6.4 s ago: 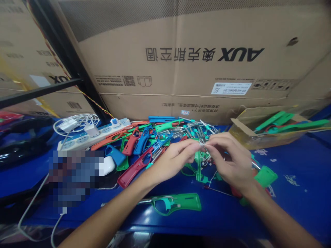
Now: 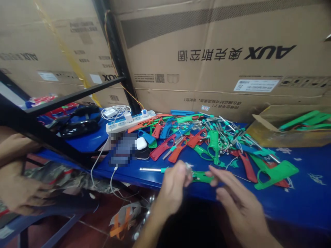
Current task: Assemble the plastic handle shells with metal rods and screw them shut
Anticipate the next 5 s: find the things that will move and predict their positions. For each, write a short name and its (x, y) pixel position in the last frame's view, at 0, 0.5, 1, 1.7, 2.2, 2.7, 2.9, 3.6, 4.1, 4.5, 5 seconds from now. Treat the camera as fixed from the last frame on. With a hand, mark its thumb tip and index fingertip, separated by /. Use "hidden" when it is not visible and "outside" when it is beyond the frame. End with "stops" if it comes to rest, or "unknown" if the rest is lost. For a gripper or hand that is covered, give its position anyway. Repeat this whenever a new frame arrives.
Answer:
small clear lighter gas tank: (188, 167) (211, 169) (205, 171) (202, 172) stops
left hand: (181, 162)/(188, 181) (196, 163)/(201, 172) (196, 171)/(199, 169) (193, 172)/(197, 171) (192, 172)/(197, 171) (192, 172)/(197, 172) (193, 173)/(197, 172) (193, 173)/(197, 173) (193, 172)/(198, 174) (194, 171)/(197, 170) (195, 173)/(198, 176)
right hand: (220, 187)/(211, 171) (208, 177)/(206, 168) (208, 175)/(203, 167) (205, 176)/(201, 172) (205, 176)/(201, 171) (205, 177)/(201, 172) (206, 177)/(201, 172) (205, 177)/(201, 173) stops

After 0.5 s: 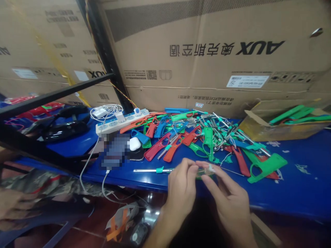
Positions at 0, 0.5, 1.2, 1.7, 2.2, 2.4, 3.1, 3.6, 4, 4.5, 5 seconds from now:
small clear lighter gas tank: (206, 167) (200, 169) (197, 171) stops
left hand: (191, 162)/(196, 170) (191, 169)/(194, 167) stops
right hand: (204, 175)/(201, 166) (203, 173)/(198, 165) (200, 174)/(196, 170) (200, 174)/(196, 170) (201, 175)/(196, 170) (201, 175)/(196, 170) (201, 175)/(196, 172) (199, 175)/(195, 173) (201, 174)/(196, 171) (201, 176)/(196, 173) (199, 176)/(194, 174)

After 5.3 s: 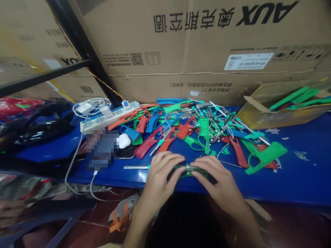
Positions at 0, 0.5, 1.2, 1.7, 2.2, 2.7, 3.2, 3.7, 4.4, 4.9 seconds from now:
left hand: (182, 169)/(186, 163) (175, 180)/(174, 168) (175, 177)/(174, 167) stops
right hand: (194, 171)/(190, 168) (194, 170)/(190, 168) (195, 170)/(189, 168) (196, 169)/(187, 162) (198, 167)/(190, 170) (199, 166)/(191, 167) (198, 169)/(189, 166) (198, 169)/(189, 167) (203, 172)/(191, 168) (201, 171)/(191, 167)

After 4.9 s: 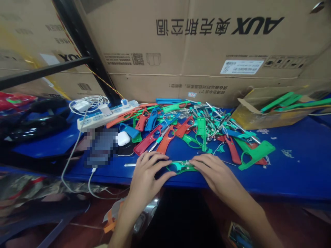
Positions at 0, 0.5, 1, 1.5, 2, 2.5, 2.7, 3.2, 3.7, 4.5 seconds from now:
left hand: (173, 172)/(173, 164) (173, 172)/(173, 164) (174, 172)/(174, 163) (174, 171)/(173, 164) (176, 170)/(176, 163) (181, 166)/(184, 166) (182, 165)/(185, 166) (184, 169)/(185, 167) (188, 173)/(185, 163) (187, 171)/(186, 163)

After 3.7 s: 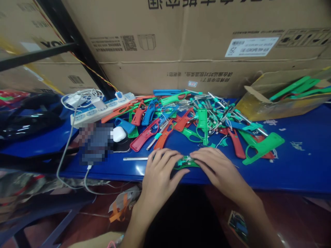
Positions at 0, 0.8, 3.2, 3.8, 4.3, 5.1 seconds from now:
left hand: (188, 169)/(185, 159) (186, 167)/(186, 159) (173, 170)/(173, 158) (172, 169)/(176, 159) (173, 170)/(177, 158) (175, 169)/(174, 158)

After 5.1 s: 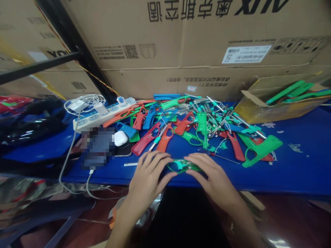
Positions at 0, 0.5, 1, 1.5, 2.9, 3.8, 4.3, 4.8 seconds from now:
green handle shell with metal rod: (184, 167) (182, 166) (183, 165) (183, 165) (184, 167) (183, 168) (185, 167) (175, 169)
green handle shell half: (203, 125) (203, 125) (203, 125) (203, 125) (203, 125) (200, 124) (197, 122) (179, 179)
left hand: (176, 172)/(175, 162) (175, 172)/(172, 163) (174, 172)/(170, 155) (160, 165)/(162, 158) (160, 168)/(163, 165) (167, 175)/(169, 165) (166, 174)/(158, 150) (160, 181)/(163, 165)
right hand: (188, 169)/(183, 160) (188, 170)/(180, 164) (188, 170)/(181, 159) (189, 169)/(183, 161) (221, 137)/(209, 131) (200, 131)/(194, 132) (203, 127)/(197, 126) (178, 176)/(176, 170)

